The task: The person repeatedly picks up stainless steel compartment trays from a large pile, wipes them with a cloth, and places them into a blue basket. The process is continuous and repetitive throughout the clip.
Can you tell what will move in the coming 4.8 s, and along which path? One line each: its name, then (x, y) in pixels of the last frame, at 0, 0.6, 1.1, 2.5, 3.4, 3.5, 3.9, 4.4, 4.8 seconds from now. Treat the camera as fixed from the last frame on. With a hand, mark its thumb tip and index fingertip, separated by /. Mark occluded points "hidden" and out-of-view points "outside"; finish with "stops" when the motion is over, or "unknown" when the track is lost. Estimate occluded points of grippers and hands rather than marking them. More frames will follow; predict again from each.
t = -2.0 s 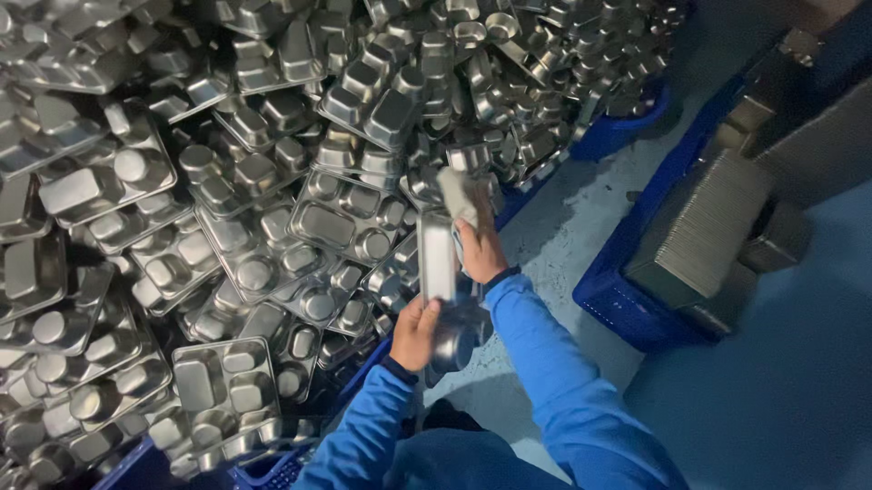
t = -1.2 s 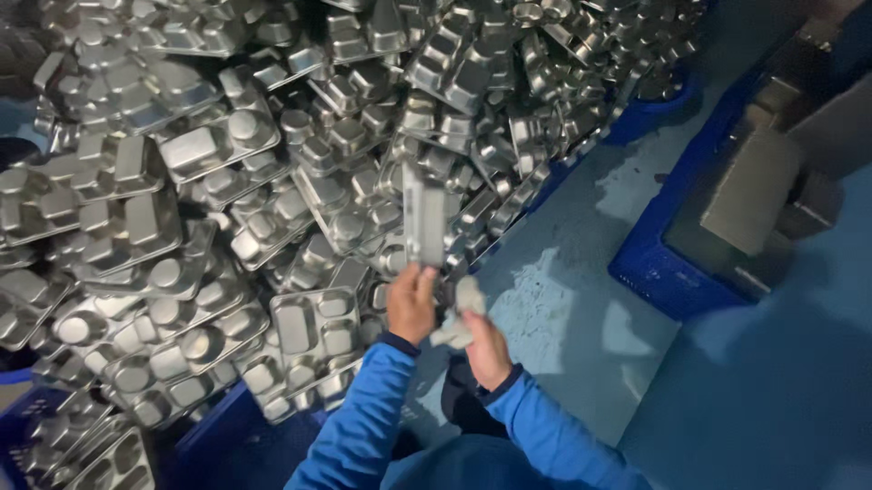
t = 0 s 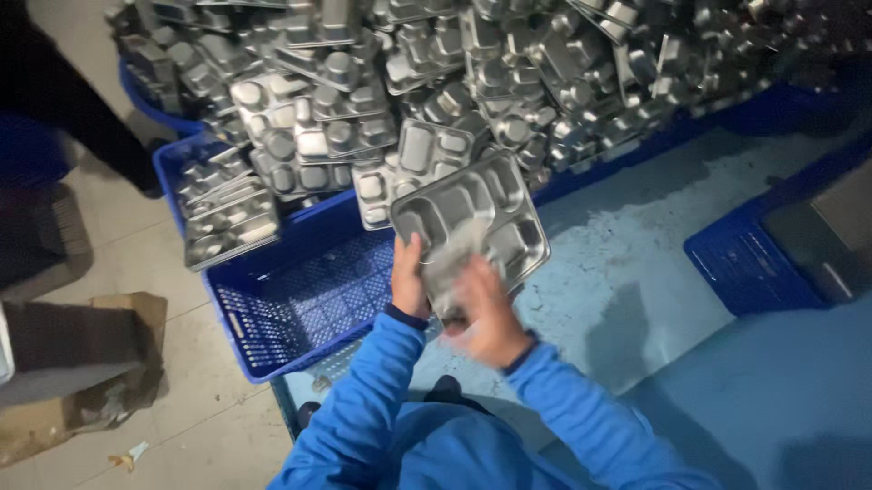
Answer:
grey wiping cloth: (456, 265) (275, 328) (374, 278) (225, 301) (150, 321) (170, 331) (230, 387) (327, 425) (325, 434)
steel compartment tray: (470, 234) (252, 260) (247, 308) (216, 247) (88, 295) (114, 303) (199, 325) (276, 355) (268, 366)
stack of steel compartment trays: (232, 229) (232, 229) (232, 229) (192, 245) (58, 300) (84, 308) (174, 332) (255, 365) (246, 377)
left hand: (412, 236)/(415, 216) (197, 310)/(212, 277) (169, 320)/(203, 307) (188, 277)/(180, 277) (30, 336)/(46, 321) (55, 333)/(70, 320) (137, 333)/(152, 321) (216, 340)/(247, 327) (208, 343)/(248, 321)
right hand: (479, 320)/(485, 270) (276, 352)/(261, 343) (365, 279)/(364, 274) (224, 280)/(234, 284) (126, 317)/(146, 309) (144, 329)/(166, 320) (214, 372)/(231, 359) (294, 430)/(315, 404) (293, 437)/(321, 418)

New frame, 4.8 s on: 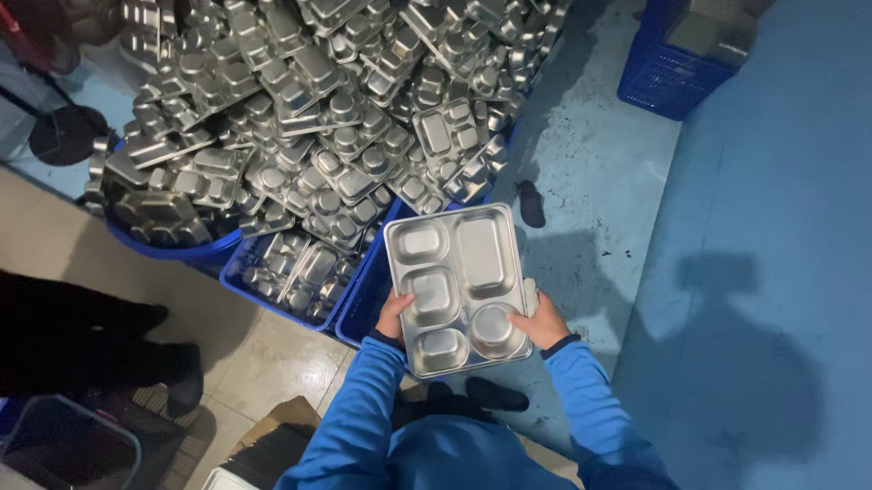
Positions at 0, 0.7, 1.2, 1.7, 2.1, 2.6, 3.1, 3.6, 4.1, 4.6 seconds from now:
grey wiping cloth: (529, 299) (424, 287) (407, 298) (364, 307) (415, 253) (450, 211) (388, 196) (387, 290) (348, 363) (246, 362)
steel compartment tray: (458, 289) (412, 306) (357, 310) (363, 260) (431, 200) (445, 173) (421, 216) (301, 384) outside (18, 482)
stack of steel compartment trays: (458, 293) (426, 300) (379, 300) (377, 261) (431, 214) (440, 192) (421, 227) (323, 362) (227, 450) (104, 434)
left hand: (412, 298)/(418, 276) (396, 309)/(390, 283) (355, 318)/(342, 294) (357, 277)/(345, 268) (404, 232)/(389, 226) (418, 221)/(398, 218) (407, 261)/(382, 254) (318, 399)/(290, 391) (223, 483)/(206, 470) (117, 449)/(141, 430)
right hand: (511, 316)/(516, 296) (432, 302)/(438, 271) (404, 324)/(412, 301) (372, 344)/(362, 291) (423, 282)/(412, 238) (447, 218)/(448, 209) (396, 222)/(394, 201) (366, 299)/(358, 290) (306, 369)/(290, 362) (201, 364)/(197, 366)

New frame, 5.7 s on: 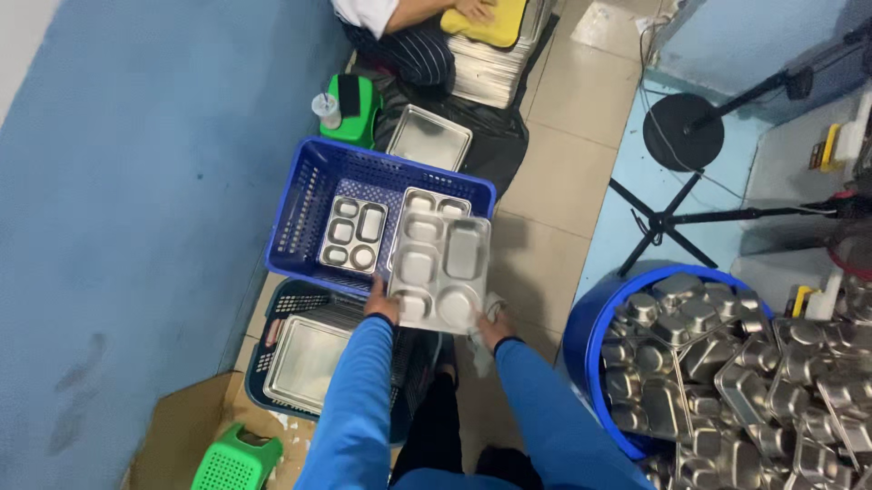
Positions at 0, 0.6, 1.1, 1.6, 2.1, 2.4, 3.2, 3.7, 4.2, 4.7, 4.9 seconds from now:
grey wiping cloth: (484, 338) (508, 311) (648, 454) outside outside outside outside outside outside outside outside
steel compartment tray: (440, 271) (372, 271) (372, 271) hidden hidden hidden hidden hidden hidden hidden hidden
stack of steel compartment trays: (440, 275) (370, 276) (370, 276) hidden hidden hidden hidden hidden hidden hidden hidden
left hand: (404, 292)/(381, 269) (488, 297)/(483, 289) (643, 433)/(656, 422) outside outside outside outside outside outside outside outside
right hand: (476, 310)/(495, 304) (531, 334)/(523, 313) (657, 489)/(673, 465) outside outside outside outside outside outside outside outside

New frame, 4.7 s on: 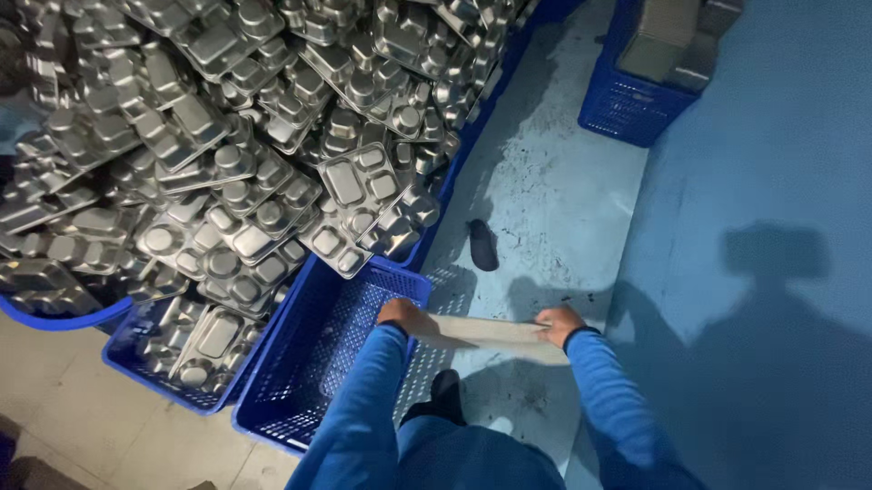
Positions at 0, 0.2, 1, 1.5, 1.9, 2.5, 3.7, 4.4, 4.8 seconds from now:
grey wiping cloth: (484, 335) (486, 291) (480, 229) (474, 253) (477, 242) (486, 226) (447, 161) (453, 175) (456, 221)
steel compartment tray: (406, 223) (406, 223) (406, 223) (428, 243) (447, 240) (462, 237) (458, 164) (395, 199) (372, 247)
left hand: (421, 311)/(417, 306) (435, 282)/(426, 280) (454, 223)/(435, 220) (445, 215)/(444, 221) (465, 231)/(457, 237) (457, 250)/(439, 250) (458, 187)/(435, 165) (376, 238)/(376, 212) (329, 302)/(333, 257)
right hand: (535, 327)/(539, 321) (527, 281)/(534, 284) (485, 217)/(477, 218) (478, 221)/(469, 234) (466, 218)/(463, 228) (470, 220)/(466, 221) (461, 187)/(452, 158) (473, 218)/(448, 191) (438, 222)/(439, 199)

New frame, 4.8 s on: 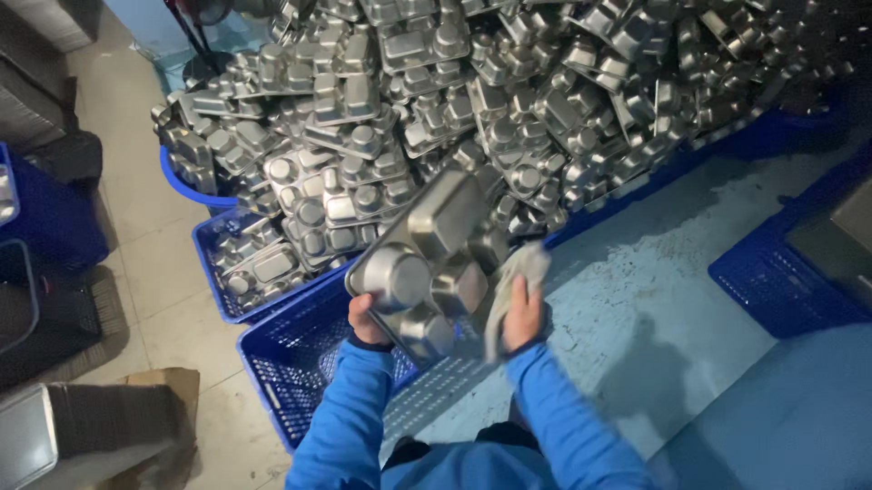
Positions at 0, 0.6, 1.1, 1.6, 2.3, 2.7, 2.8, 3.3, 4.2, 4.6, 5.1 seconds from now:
grey wiping cloth: (518, 286) (502, 263) (486, 228) (533, 286) hidden hidden hidden (475, 358) (499, 395) outside outside
steel compartment tray: (429, 269) (418, 277) (469, 287) (416, 292) (476, 277) (443, 257) (446, 246) (423, 269) (438, 443) outside (297, 458)
left hand: (365, 298)/(391, 260) (352, 299)/(380, 261) (456, 384)/(461, 292) (331, 338)/(367, 280) (453, 388)/(462, 287) (450, 365)/(478, 291) (446, 359)/(460, 280) (378, 318)/(379, 283) (379, 455)/(397, 412) outside/(384, 456) (223, 473)/(249, 443)
right hand: (501, 278)/(512, 257) (496, 287)/(515, 250) (490, 232)/(500, 196) (535, 243)/(529, 238) (544, 226)/(508, 202) (475, 283)/(471, 264) (472, 282)/(477, 262) (470, 309)/(479, 315) (468, 396)/(503, 379) outside outside

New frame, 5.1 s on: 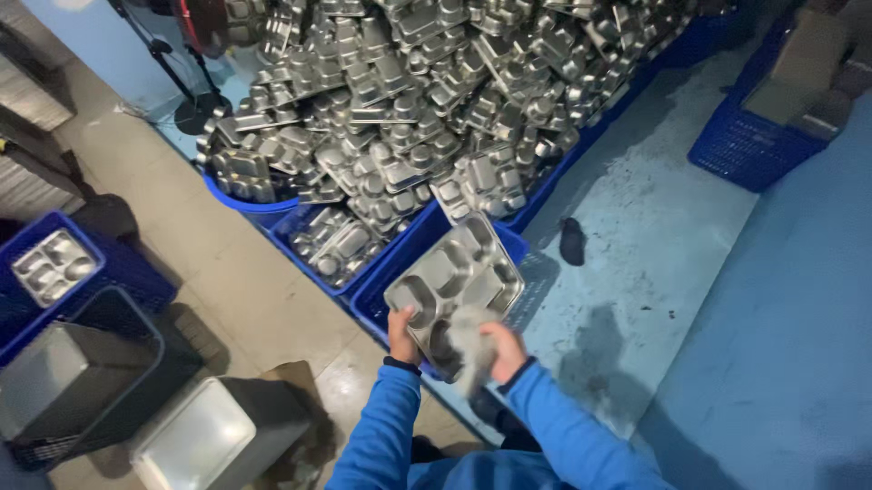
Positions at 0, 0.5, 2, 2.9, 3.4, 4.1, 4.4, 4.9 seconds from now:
grey wiping cloth: (470, 343) (472, 340) (377, 328) (423, 273) (510, 229) (524, 230) (482, 193) (489, 171)
steel compartment tray: (454, 293) (405, 311) (376, 281) (363, 247) stops
steel compartment tray: (490, 184) (490, 184) (490, 184) (490, 184) (490, 184) (484, 173) (487, 174) (471, 145)
left hand: (409, 307)/(414, 293) (337, 320)/(360, 309) (365, 310)/(361, 301) (415, 258)/(420, 257) (498, 235)/(499, 233) (466, 204)/(467, 211) (461, 208)/(469, 213) (445, 182)/(452, 185)
right hand: (485, 327)/(477, 321) (468, 319)/(480, 310) (376, 303)/(395, 301) (441, 268)/(442, 264) (518, 233)/(510, 232) (528, 232)/(521, 229) (483, 211)/(487, 201) (489, 182)/(488, 162)

